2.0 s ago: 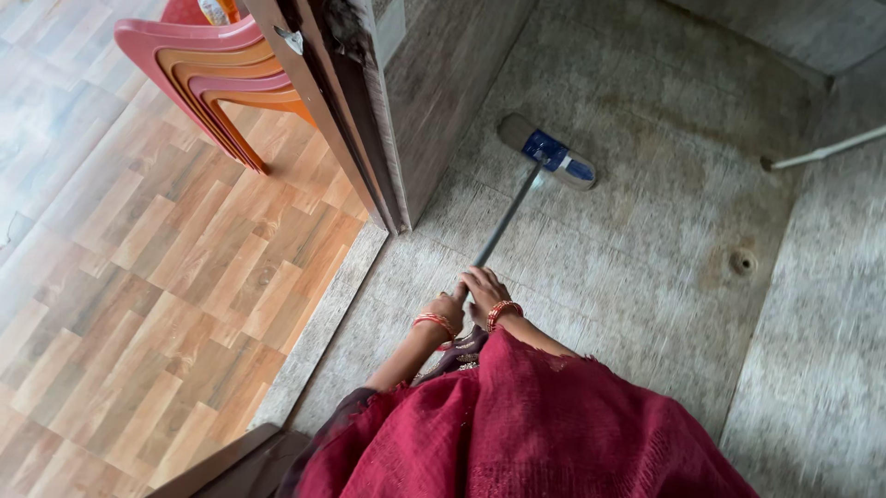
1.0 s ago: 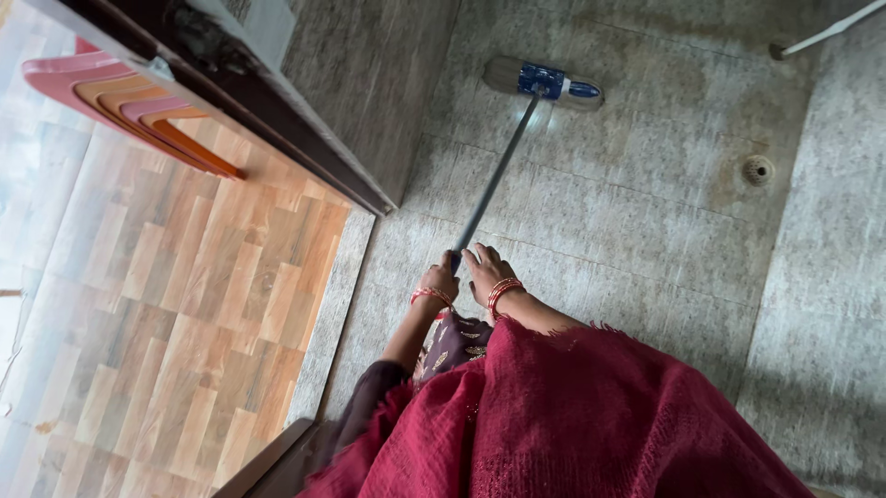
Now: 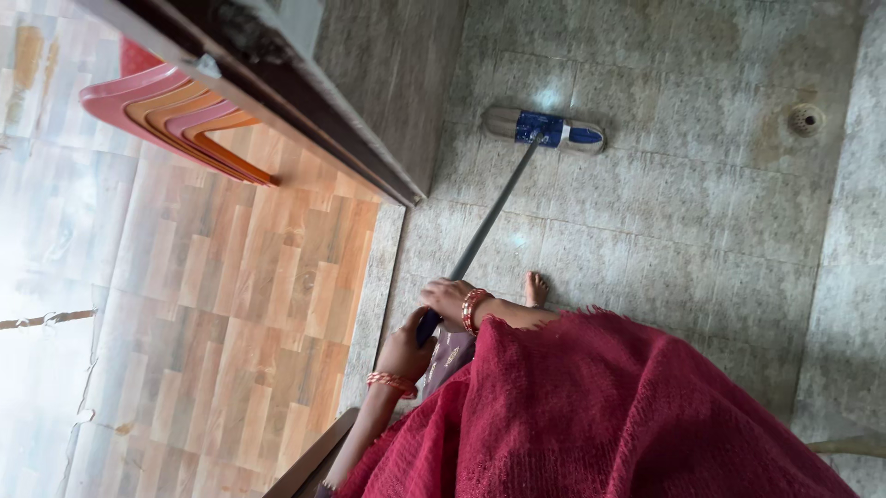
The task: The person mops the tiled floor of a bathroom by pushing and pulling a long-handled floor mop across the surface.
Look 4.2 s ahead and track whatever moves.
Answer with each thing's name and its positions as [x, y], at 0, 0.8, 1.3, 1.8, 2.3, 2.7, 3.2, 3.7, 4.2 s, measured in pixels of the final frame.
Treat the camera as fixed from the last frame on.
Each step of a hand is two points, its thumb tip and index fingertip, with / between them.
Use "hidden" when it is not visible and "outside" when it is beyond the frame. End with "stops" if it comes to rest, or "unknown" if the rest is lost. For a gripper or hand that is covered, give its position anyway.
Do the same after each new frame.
blue flat mop with long grey handle: [507, 192] [535, 180] [499, 241] [547, 174] [517, 230] [504, 241] [591, 157] [668, 201] [690, 204]
left hand: [433, 339]/[426, 308] [454, 323]/[449, 298] [407, 393]/[404, 357] [475, 308]/[469, 274] [428, 372]/[426, 340] [419, 402]/[414, 369] [549, 273]/[546, 267] [657, 375]/[688, 340] [675, 342]/[673, 341]
right hand: [433, 310]/[429, 301] [463, 306]/[458, 284] [420, 359]/[417, 349] [493, 321]/[482, 284] [438, 343]/[435, 337] [427, 374]/[425, 366] [546, 263]/[549, 257] [647, 346]/[646, 337] [636, 360]/[656, 341]

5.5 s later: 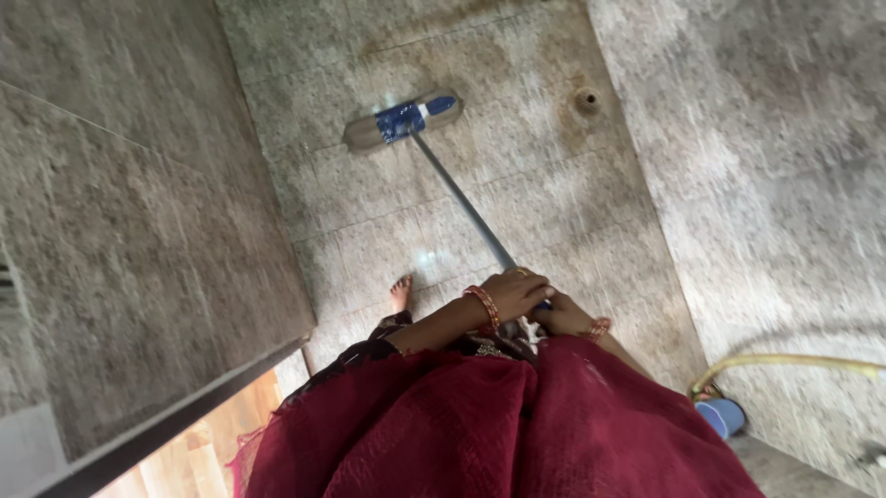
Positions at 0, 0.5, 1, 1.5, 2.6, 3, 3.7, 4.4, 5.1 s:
blue flat mop with long grey handle: [444, 176] [421, 130] [465, 194] [430, 145] [450, 181] [407, 135] [450, 189] [387, 123] [437, 186]
left hand: [551, 291]/[546, 287] [510, 255]/[512, 244] [631, 332]/[633, 297] [524, 300]/[528, 248] [589, 330]/[589, 288] [489, 280]/[483, 249] [600, 336]/[613, 286] [469, 289]/[479, 251] [585, 344]/[585, 303]
right hand: [532, 313]/[527, 300] [481, 249]/[483, 232] [588, 320]/[577, 306] [504, 263]/[497, 258] [568, 304]/[556, 302] [480, 266]/[480, 250] [577, 311]/[564, 303] [476, 267]/[470, 260] [567, 320]/[555, 305]

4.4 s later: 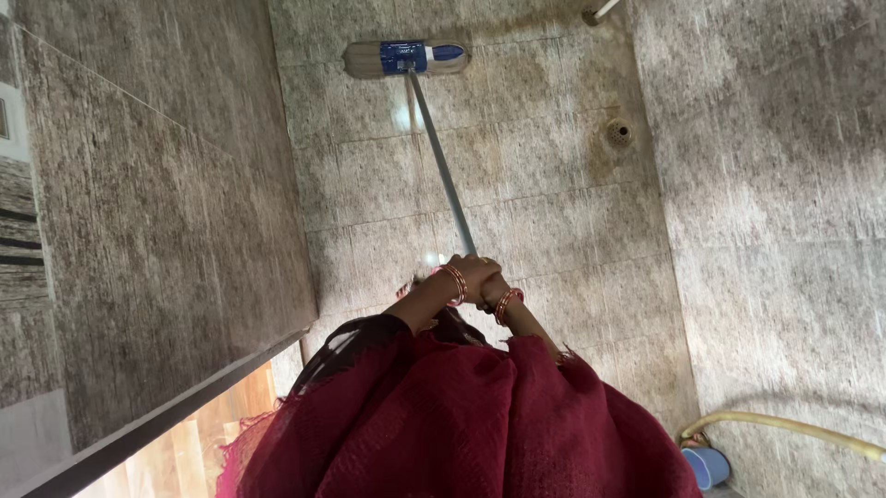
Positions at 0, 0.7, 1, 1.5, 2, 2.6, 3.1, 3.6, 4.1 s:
blue flat mop with long grey handle: [429, 127] [472, 203] [443, 159] [426, 95] [440, 93] outside [436, 2] [450, 56] outside
left hand: [482, 308]/[497, 271] [597, 391]/[601, 348] [541, 339]/[555, 297] [495, 277]/[505, 239] [533, 268]/[552, 221] [469, 156]/[489, 112] [496, 173]/[507, 132] [536, 216]/[541, 173] [426, 151]/[430, 97]
right hand: [492, 287]/[486, 277] [575, 357]/[564, 339] [526, 311]/[515, 296] [480, 253]/[473, 242] [514, 245]/[507, 233] [457, 128]/[454, 121] [464, 148]/[461, 140] [482, 183]/[487, 181] [420, 95]/[411, 105]

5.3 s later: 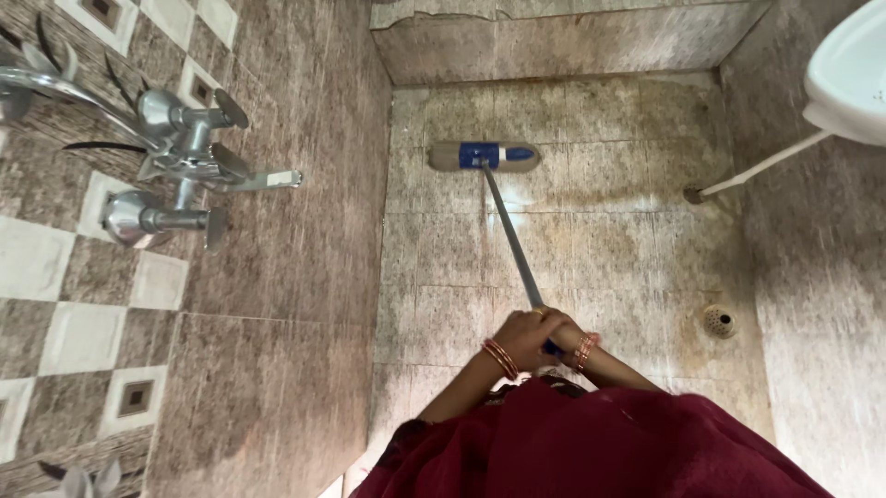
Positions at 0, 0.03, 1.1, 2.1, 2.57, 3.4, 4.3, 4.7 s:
blue flat mop with long grey handle: [505, 220] [501, 216] [467, 258] [455, 246] [455, 251] [485, 215] [487, 186] [487, 197]
left hand: [557, 372]/[567, 323] [553, 365]/[558, 317] [458, 390]/[451, 371] [437, 375]/[428, 352] [420, 379]/[405, 360] [445, 357]/[437, 333] [448, 310]/[440, 285] [442, 337]/[433, 307]
right hand: [533, 314]/[525, 318] [528, 309]/[520, 313] [443, 365]/[436, 376] [416, 357]/[414, 363] [423, 358]/[418, 358] [452, 343]/[435, 318] [455, 310]/[449, 278] [446, 319]/[438, 300]

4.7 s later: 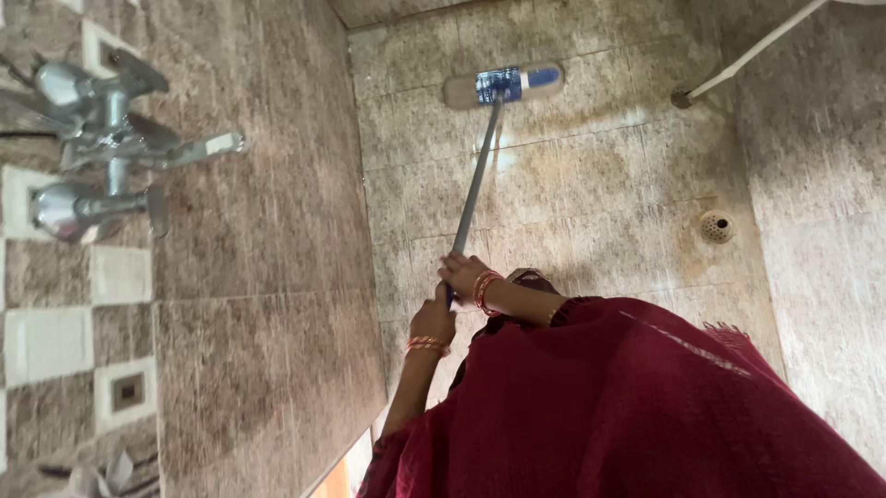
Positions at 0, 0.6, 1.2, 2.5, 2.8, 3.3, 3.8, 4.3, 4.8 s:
blue flat mop with long grey handle: [483, 156] [448, 221] [544, 123] [577, 95] [590, 136] [589, 175] [600, 132] [637, 264] [576, 172]
left hand: [454, 314]/[441, 284] [403, 387]/[391, 353] [542, 263]/[528, 224] [565, 239]/[591, 221] [594, 291]/[620, 284] [597, 338]/[612, 333] [597, 268]/[619, 248] [688, 424]/[699, 402] [569, 302]/[591, 288]
right hand: [457, 294]/[446, 275] [410, 356]/[401, 344] [534, 224]/[532, 223] [578, 249]/[593, 227] [599, 311]/[614, 288] [588, 363]/[609, 334] [604, 283]/[617, 261] [693, 448]/[697, 412] [572, 326]/[591, 301]

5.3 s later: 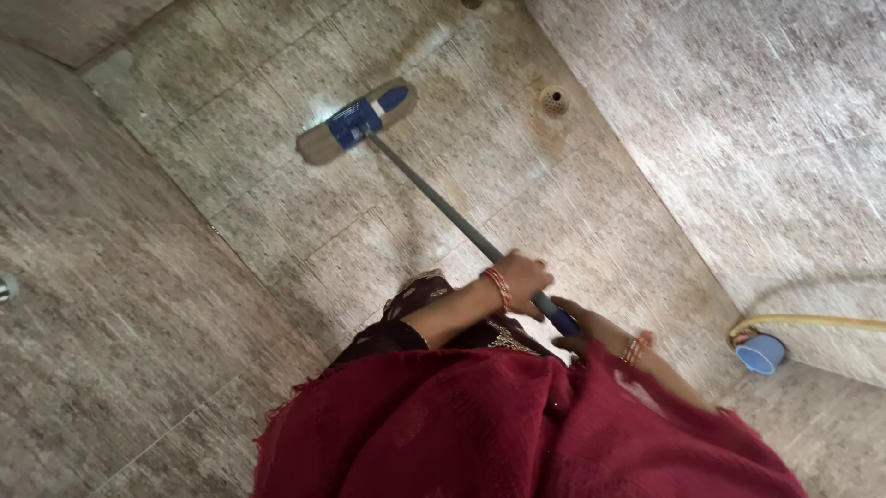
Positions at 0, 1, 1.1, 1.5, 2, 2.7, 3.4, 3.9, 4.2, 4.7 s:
blue flat mop with long grey handle: [428, 191] [429, 155] [450, 177] [460, 201] [378, 180] [444, 204] [363, 190] [363, 273] [326, 223] [358, 289]
left hand: [540, 323]/[540, 287] [535, 252]/[528, 234] [567, 272]/[559, 252] [590, 285]/[587, 266] [473, 263]/[467, 242] [577, 298]/[570, 279] [454, 293]/[428, 265] [435, 384]/[427, 364] [434, 316]/[409, 303] [444, 443]/[422, 426]
right hand: [555, 343]/[550, 298] [544, 269]/[539, 235] [578, 289]/[567, 251] [623, 317]/[605, 277] [477, 279]/[473, 251] [573, 291]/[571, 269] [425, 277]/[423, 287] [421, 375]/[423, 390] [414, 310]/[413, 322] [411, 432]/[418, 449]

